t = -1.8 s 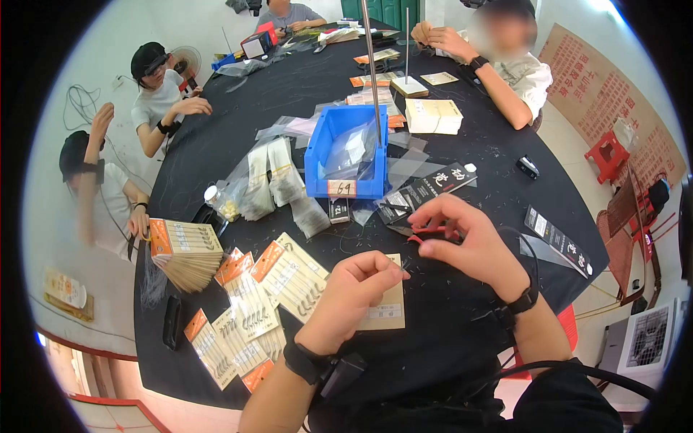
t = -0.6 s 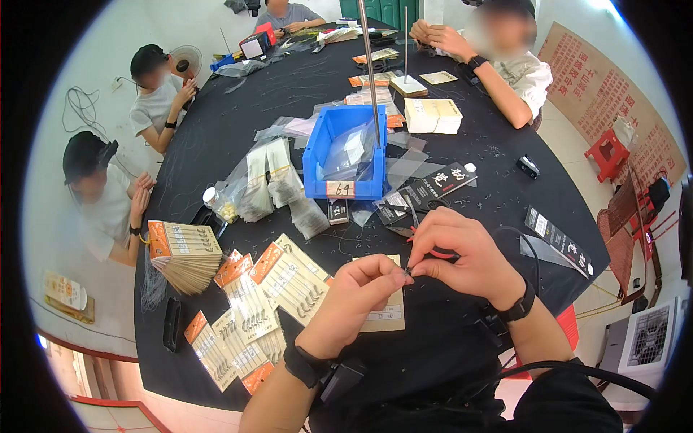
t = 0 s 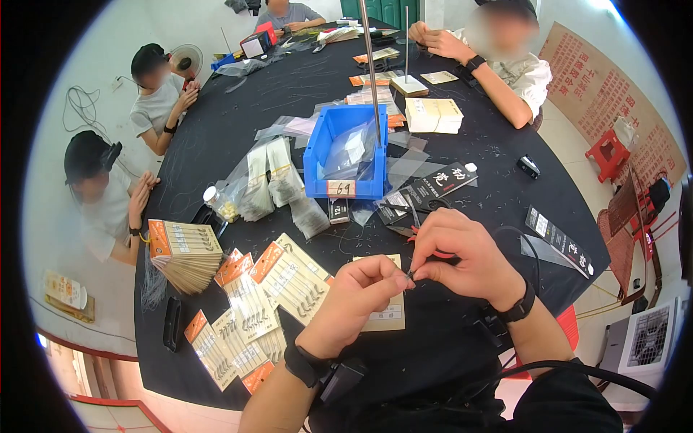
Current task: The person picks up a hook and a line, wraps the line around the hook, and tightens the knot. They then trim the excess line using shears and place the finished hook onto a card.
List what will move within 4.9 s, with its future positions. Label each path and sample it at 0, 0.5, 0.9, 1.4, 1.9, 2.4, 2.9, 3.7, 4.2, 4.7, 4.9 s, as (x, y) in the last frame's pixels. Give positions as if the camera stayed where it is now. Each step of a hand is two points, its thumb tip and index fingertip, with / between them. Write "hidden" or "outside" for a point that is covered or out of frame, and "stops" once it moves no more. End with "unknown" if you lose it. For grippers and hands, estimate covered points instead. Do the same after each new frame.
red-handled pliers: (427, 245) (422, 242) (418, 240) (414, 237) (421, 220) (417, 220) (405, 239) (403, 242) (399, 252) (399, 253) (401, 257)
fishing hook with line: (410, 277) (406, 275) (406, 275) (382, 253) (370, 247) (368, 245) stops
left hand: (404, 278)/(400, 285) (411, 277)/(400, 287) (408, 278)/(402, 288) (381, 255)/(382, 262) (367, 249)/(370, 254) (366, 249)/(366, 255) (363, 250)/(362, 257) (367, 254)/(365, 259) (366, 252)/(364, 258) stops
right hand: (418, 276)/(426, 264) (418, 279)/(422, 268) (416, 275)/(419, 267) (429, 257)/(443, 239) (445, 226)/(443, 238) (429, 257)/(434, 252) (425, 271)/(431, 261) (423, 269)/(428, 264) (425, 261)/(426, 266) (417, 259)/(427, 269) (419, 260)/(432, 272)

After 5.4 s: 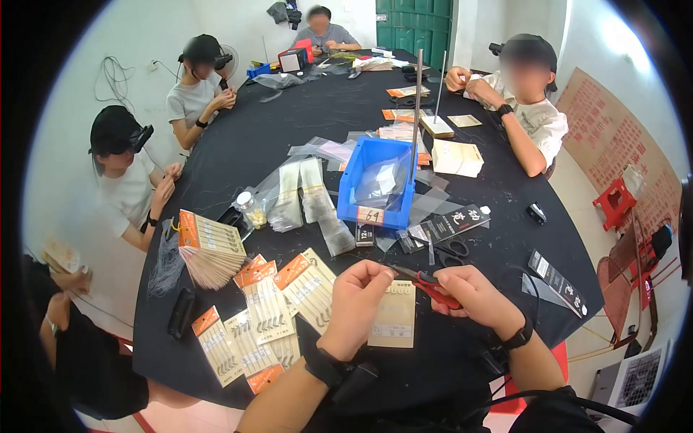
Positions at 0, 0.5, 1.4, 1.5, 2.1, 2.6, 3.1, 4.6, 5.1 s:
red-handled pliers: (429, 285) (440, 286) (446, 284) (445, 284) (444, 283) (447, 265) (447, 263) (448, 271) (448, 271)
fishing hook with line: (392, 268) (395, 269) (398, 271) (397, 271) (398, 270) (400, 273) (407, 279) (430, 295) (419, 288)
left hand: (391, 270)/(393, 274) (393, 272)/(392, 276) (397, 273)/(396, 278) (397, 272)/(396, 277) (395, 273)/(394, 277) (397, 271)/(394, 280) (403, 280)/(398, 285) (423, 298)/(421, 303) (413, 289)/(412, 294)
right hand: (440, 277)/(441, 303) (446, 274)/(446, 302) (452, 267)/(471, 294) (452, 268)/(471, 294) (452, 268)/(475, 293) (462, 254)/(470, 289) (445, 289)/(455, 290) (439, 294)/(442, 285) (461, 262)/(465, 250)

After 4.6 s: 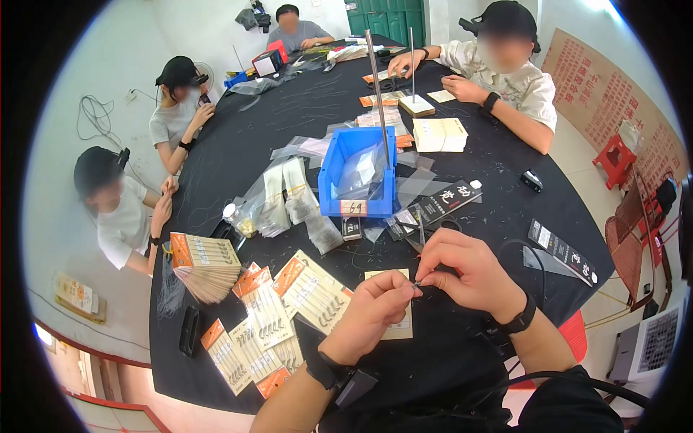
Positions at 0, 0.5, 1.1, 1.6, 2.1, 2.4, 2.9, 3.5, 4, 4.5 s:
fishing hook with line: (417, 285) (406, 278) (401, 272) (399, 271) (415, 284) (416, 286) (418, 291) stops
left hand: (410, 288)/(409, 294) (400, 280)/(399, 285) (396, 275)/(394, 282) (393, 273)/(390, 280) (413, 286)/(410, 293) (415, 287)/(411, 296) (417, 290)/(415, 298) (413, 297)/(413, 304) (408, 289)/(409, 297) (412, 291)/(410, 300)
right hand: (427, 282)/(427, 273) (453, 243)/(455, 230) (456, 241)/(463, 231) (462, 241)/(469, 229) (429, 288)/(422, 277) (429, 289)/(425, 280) (431, 289)/(429, 283) (434, 293)/(433, 287) (431, 291)/(425, 281) (433, 289)/(430, 282)

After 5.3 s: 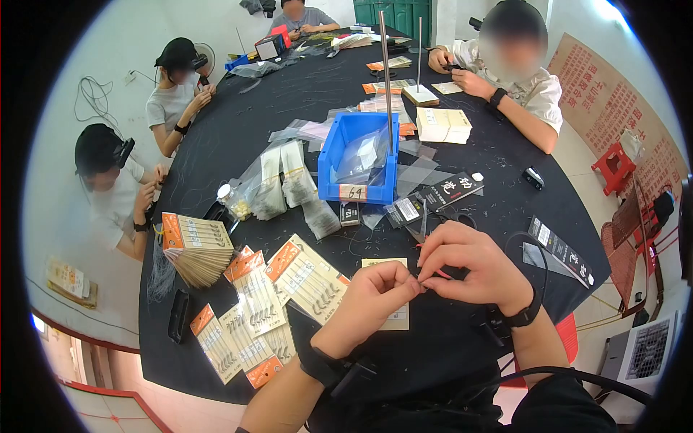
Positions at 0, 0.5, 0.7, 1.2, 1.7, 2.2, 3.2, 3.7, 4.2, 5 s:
fishing hook with line: (420, 284) (419, 277) (419, 277) (420, 279) (423, 282) (423, 285) (426, 282) (429, 284) (417, 275) (395, 254)
left hand: (418, 285)/(415, 293) (411, 276)/(411, 286) (414, 278)/(412, 288) (416, 281)/(412, 291) (420, 284)/(415, 292) (419, 285)/(414, 295) (418, 285)/(420, 292) (421, 285)/(422, 294) (404, 270)/(402, 277) (390, 261)/(389, 268)
right hand: (435, 284)/(431, 277) (435, 278)/(433, 268) (435, 278)/(432, 264) (437, 277)/(436, 270) (437, 277)/(434, 272) (434, 282)/(437, 275) (441, 277)/(442, 271) (443, 278)/(443, 274) (460, 231)/(469, 217) (467, 222)/(469, 226)

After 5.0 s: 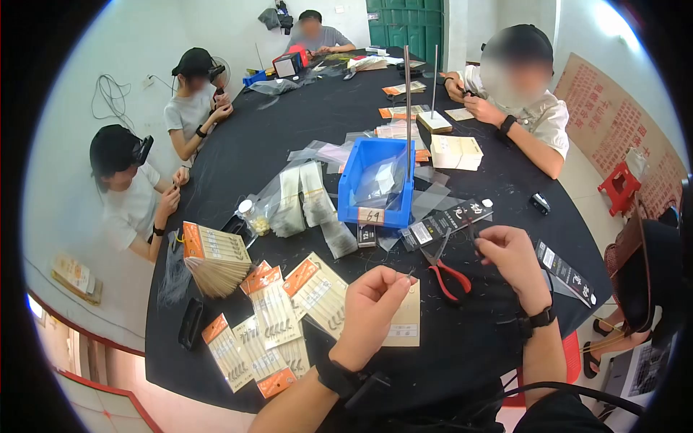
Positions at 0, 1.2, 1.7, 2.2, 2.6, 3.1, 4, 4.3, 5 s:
black scissors: (476, 240) (443, 284) (444, 288) (442, 286) stops
right hand: (477, 246)/(478, 250) (457, 303)/(469, 274) (458, 305)/(468, 276) (458, 306)/(467, 277) stops

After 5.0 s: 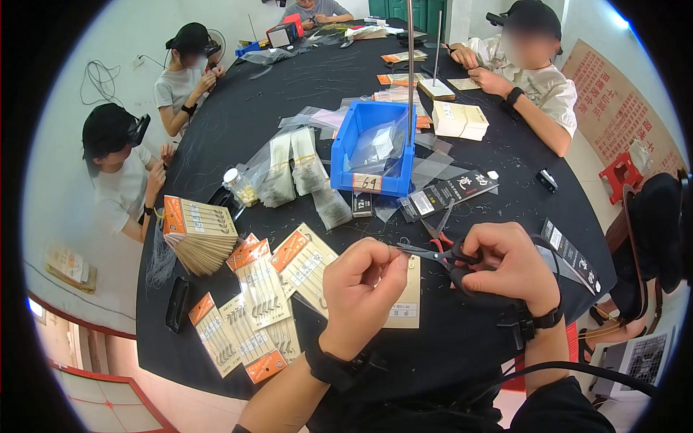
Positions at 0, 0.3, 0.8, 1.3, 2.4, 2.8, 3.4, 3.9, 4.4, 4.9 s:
black scissors: (447, 258) (448, 257) (452, 245) (447, 256) (446, 255) (482, 208) (480, 221) (490, 226) (487, 222) (492, 217)
fishing hook with line: (405, 246) (407, 247) (402, 244) (405, 247) (405, 246) (405, 245) (412, 247) (418, 253) (424, 256) (439, 274)
left hand: (400, 260)/(393, 266) (402, 259)/(396, 266) (398, 254)/(394, 260) (401, 258)/(398, 264) (402, 258)/(394, 265) (400, 255)/(399, 260) (403, 252)/(405, 258) (410, 259)/(409, 264) (418, 263)/(417, 269) (433, 279)/(433, 286)
right hand: (463, 281)/(475, 260) (466, 277)/(481, 258) (458, 279)/(478, 240) (462, 281)/(476, 252) (464, 278)/(473, 256) (486, 224)/(492, 211) (486, 236)/(492, 223) (487, 233)/(494, 222) (481, 227)/(489, 214) (451, 278)/(444, 265)

